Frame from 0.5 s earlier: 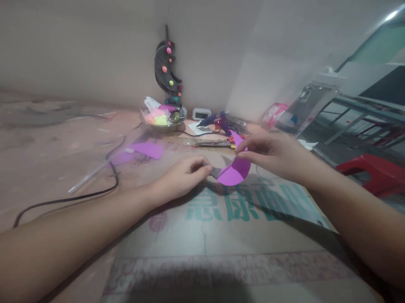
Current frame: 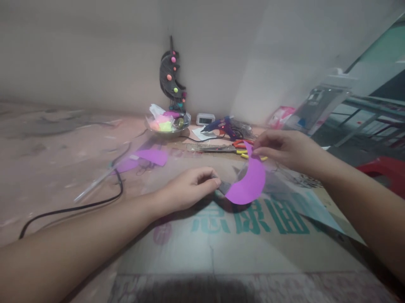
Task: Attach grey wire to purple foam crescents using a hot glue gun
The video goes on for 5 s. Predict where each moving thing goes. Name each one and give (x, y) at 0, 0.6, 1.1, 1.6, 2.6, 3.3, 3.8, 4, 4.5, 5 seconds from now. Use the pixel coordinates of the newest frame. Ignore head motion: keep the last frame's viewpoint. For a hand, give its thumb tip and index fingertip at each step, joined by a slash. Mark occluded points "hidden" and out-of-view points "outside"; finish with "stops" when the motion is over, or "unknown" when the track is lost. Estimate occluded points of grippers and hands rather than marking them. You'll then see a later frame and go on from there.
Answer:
purple foam crescent: (254, 180) (264, 189) (269, 190) (274, 175) (256, 160) (229, 165) (236, 162) (243, 148) (242, 144) (244, 148)
grey twine strand: (240, 169) (241, 175) (241, 173) (239, 174) (225, 178) (224, 177) (223, 176) (223, 176) (222, 172) (222, 176)
left hand: (220, 181)/(215, 190) (225, 188)/(218, 196) (227, 190)/(220, 199) (228, 186)/(220, 195) (218, 174)/(213, 185) (221, 174)/(218, 182) unknown
right hand: (252, 152)/(256, 153) (247, 147)/(253, 151) (246, 145)/(250, 152) (242, 156)/(243, 155) (251, 155)/(240, 152) (229, 181)/(236, 196) (238, 179)/(240, 194) (239, 168)/(242, 183) (233, 174)/(232, 178) (225, 184)/(236, 191)

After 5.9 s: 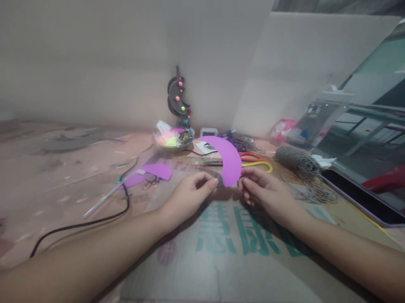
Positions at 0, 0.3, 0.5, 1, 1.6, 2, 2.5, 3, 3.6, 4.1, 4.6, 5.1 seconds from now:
purple foam crescent: (230, 158) (231, 158) (236, 162) (237, 164) (232, 170) (232, 171) (247, 154) (256, 150) (248, 154) (246, 159) stops
grey twine strand: (220, 179) (220, 180) (223, 185) (222, 190) (222, 195) (222, 198) (230, 183) (236, 175) (231, 183) (229, 188) (228, 187) (227, 185)
left hand: (218, 181)/(215, 192) (219, 182)/(215, 193) (222, 187)/(218, 197) (216, 179)/(220, 179) (223, 191)/(221, 195) (222, 186)/(221, 193) (186, 157)/(184, 173) (218, 179)/(209, 196) (228, 194)/(227, 199) (225, 196)/(223, 205) (223, 194)/(221, 203) (226, 196)/(227, 188)
right hand: (240, 178)/(238, 177) (240, 177)/(236, 176) (237, 181)/(240, 191) (234, 188)/(234, 196) (231, 194)/(229, 201) (225, 203)/(229, 209) (239, 185)/(245, 194) (243, 177)/(249, 187) (236, 185)/(243, 195) (234, 187)/(240, 197) (236, 184)/(239, 195) (232, 191)/(238, 200)

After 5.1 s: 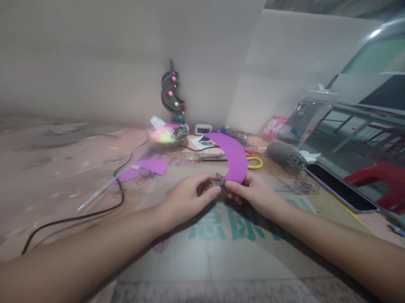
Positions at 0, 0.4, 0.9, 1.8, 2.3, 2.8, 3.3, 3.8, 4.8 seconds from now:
purple foam crescent: (235, 155) (236, 154) (236, 180) (236, 224) (230, 221) (234, 222) (234, 219) (232, 215) (224, 215)
blue hot glue gun: (206, 138) (206, 138) (206, 138) (206, 138) (206, 138) (206, 138) (217, 132) (227, 119) (254, 186)
grey twine strand: (220, 178) (219, 179) (214, 177) (221, 182) (221, 179) (225, 175) (217, 182) (214, 180) (211, 178)
left hand: (218, 188)/(219, 181) (216, 184)/(216, 179) (210, 180)/(214, 179) (214, 180)/(211, 193) (212, 178)/(209, 191) (213, 180)/(209, 193) (212, 179)/(207, 191) (209, 177)/(205, 188) (207, 175)/(200, 185)
right hand: (224, 184)/(229, 192) (223, 187)/(229, 192) (247, 163)/(233, 180) (226, 183)/(238, 195) (226, 178)/(233, 188) (236, 163)/(242, 174) (223, 143)/(224, 137) (222, 129)/(224, 134) (246, 194)/(248, 194)

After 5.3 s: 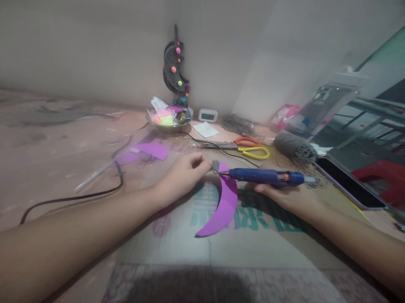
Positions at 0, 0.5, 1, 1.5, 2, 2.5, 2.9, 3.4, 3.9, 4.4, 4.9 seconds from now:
purple foam crescent: (227, 205) (228, 205) (227, 204) (228, 206) (228, 207) (229, 208) (229, 208) (229, 209) (236, 207) (236, 211) (237, 211)
blue hot glue gun: (267, 177) (267, 176) (267, 175) (268, 174) (269, 173) (269, 172) (269, 171) (270, 170) (272, 160) (260, 122) (221, 120)
grey twine strand: (216, 167) (216, 167) (215, 167) (216, 168) (217, 168) (217, 168) (217, 168) (217, 169) (220, 169) (222, 173) (222, 174)
left hand: (211, 163)/(203, 173) (211, 162)/(204, 174) (212, 162)/(203, 173) (213, 163)/(204, 174) (213, 163)/(205, 175) (214, 163)/(206, 175) (215, 163)/(206, 175) (215, 163)/(208, 176) (217, 162)/(210, 176) (219, 168)/(212, 179) (218, 168)/(211, 179)
right hand: (250, 184)/(252, 186) (250, 184)/(251, 186) (251, 182)/(251, 184) (252, 181)/(254, 184) (252, 181)/(257, 185) (253, 180)/(254, 183) (253, 178)/(253, 180) (253, 177)/(254, 179) (259, 166)/(260, 182) (252, 134)/(250, 138) (221, 125)/(223, 127)

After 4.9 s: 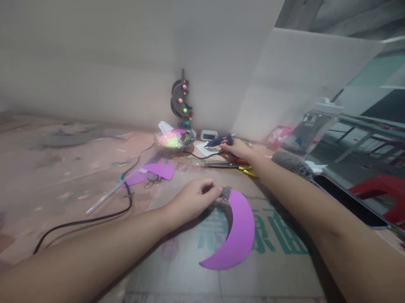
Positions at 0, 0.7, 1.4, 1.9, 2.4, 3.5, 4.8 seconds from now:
purple foam crescent: (242, 232) (242, 238) (240, 234) (241, 239) (244, 247) (243, 223) (249, 216)
grey twine strand: (226, 194) (227, 196) (233, 201) (235, 197) (235, 196) (227, 183) (235, 180)
left hand: (222, 189)/(215, 199) (224, 191)/(216, 203) (221, 188)/(214, 200) (223, 192)/(215, 203) (227, 198)/(218, 209) (220, 182)/(217, 195) (233, 174)/(226, 183)
right hand: (222, 145)/(223, 147) (239, 179)/(226, 172) (246, 197)/(244, 202) (243, 186)/(243, 190) (240, 186)/(241, 190) (238, 186)/(245, 197) (240, 180)/(244, 190)

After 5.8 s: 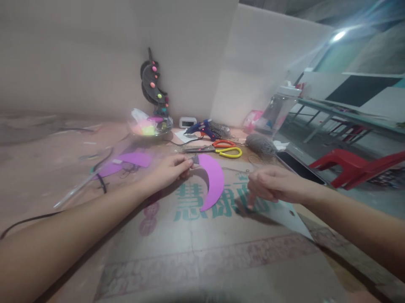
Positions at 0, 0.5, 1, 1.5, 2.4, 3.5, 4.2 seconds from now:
purple foam crescent: (215, 179) (215, 192) (216, 199) (214, 205) (213, 203) (216, 200) (218, 207)
grey twine strand: (235, 170) (199, 162) (202, 167) (202, 173) (204, 169) (199, 168) (201, 176)
left hand: (195, 162)/(190, 173) (195, 166)/(190, 178) (196, 171)/(191, 182) (198, 173)/(195, 183) (199, 172)/(193, 183) (196, 170)/(193, 181) (200, 175)/(194, 186)
right hand: (258, 180)/(274, 202) (204, 161)/(210, 169) (211, 160)/(208, 160) (203, 173)/(202, 175) (209, 159)/(207, 157) (204, 169)/(213, 180) (204, 174)/(198, 169)

